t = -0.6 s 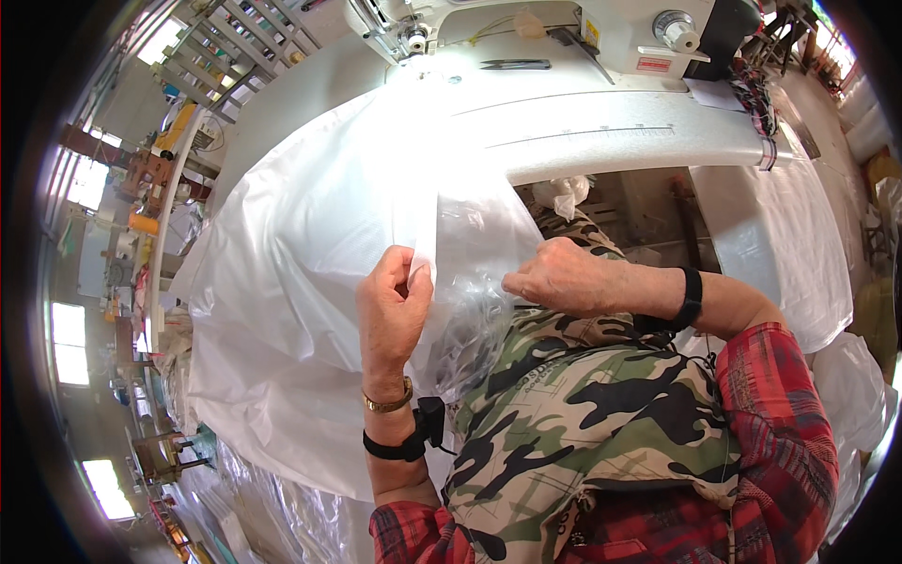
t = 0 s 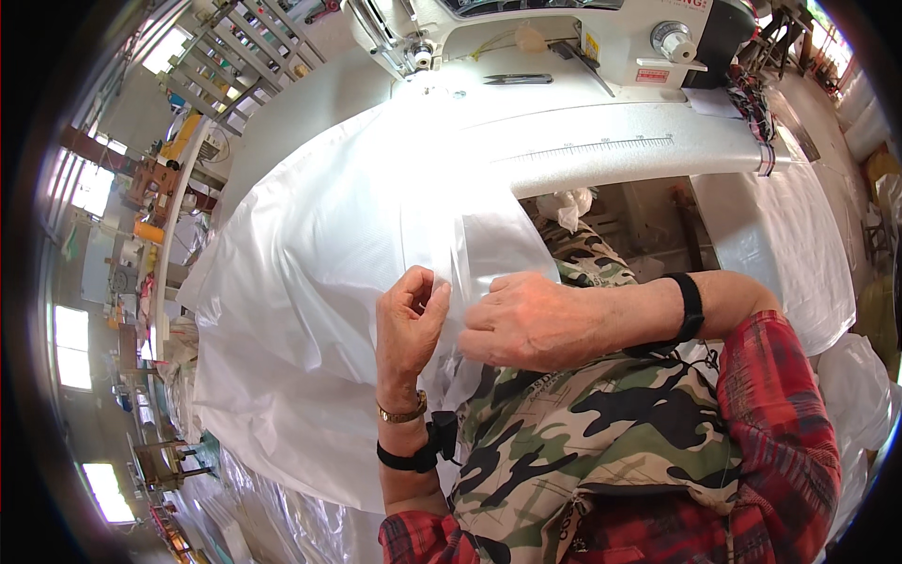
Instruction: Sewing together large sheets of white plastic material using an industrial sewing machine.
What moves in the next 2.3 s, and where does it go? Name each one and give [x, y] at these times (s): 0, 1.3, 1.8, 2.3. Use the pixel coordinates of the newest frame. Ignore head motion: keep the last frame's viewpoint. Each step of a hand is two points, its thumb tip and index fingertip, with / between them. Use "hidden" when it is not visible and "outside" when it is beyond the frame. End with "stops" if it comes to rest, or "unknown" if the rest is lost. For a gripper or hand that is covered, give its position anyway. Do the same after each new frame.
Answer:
large white plastic sheet: [345, 289] [344, 276] [331, 287] [319, 294]
left hand: [444, 286]/[436, 297] [407, 271]/[405, 282] [444, 275]/[441, 288] [455, 283]/[457, 284]
right hand: [493, 352]/[491, 342] [428, 343]/[434, 336] [523, 261]/[533, 255] [469, 345]/[481, 329]

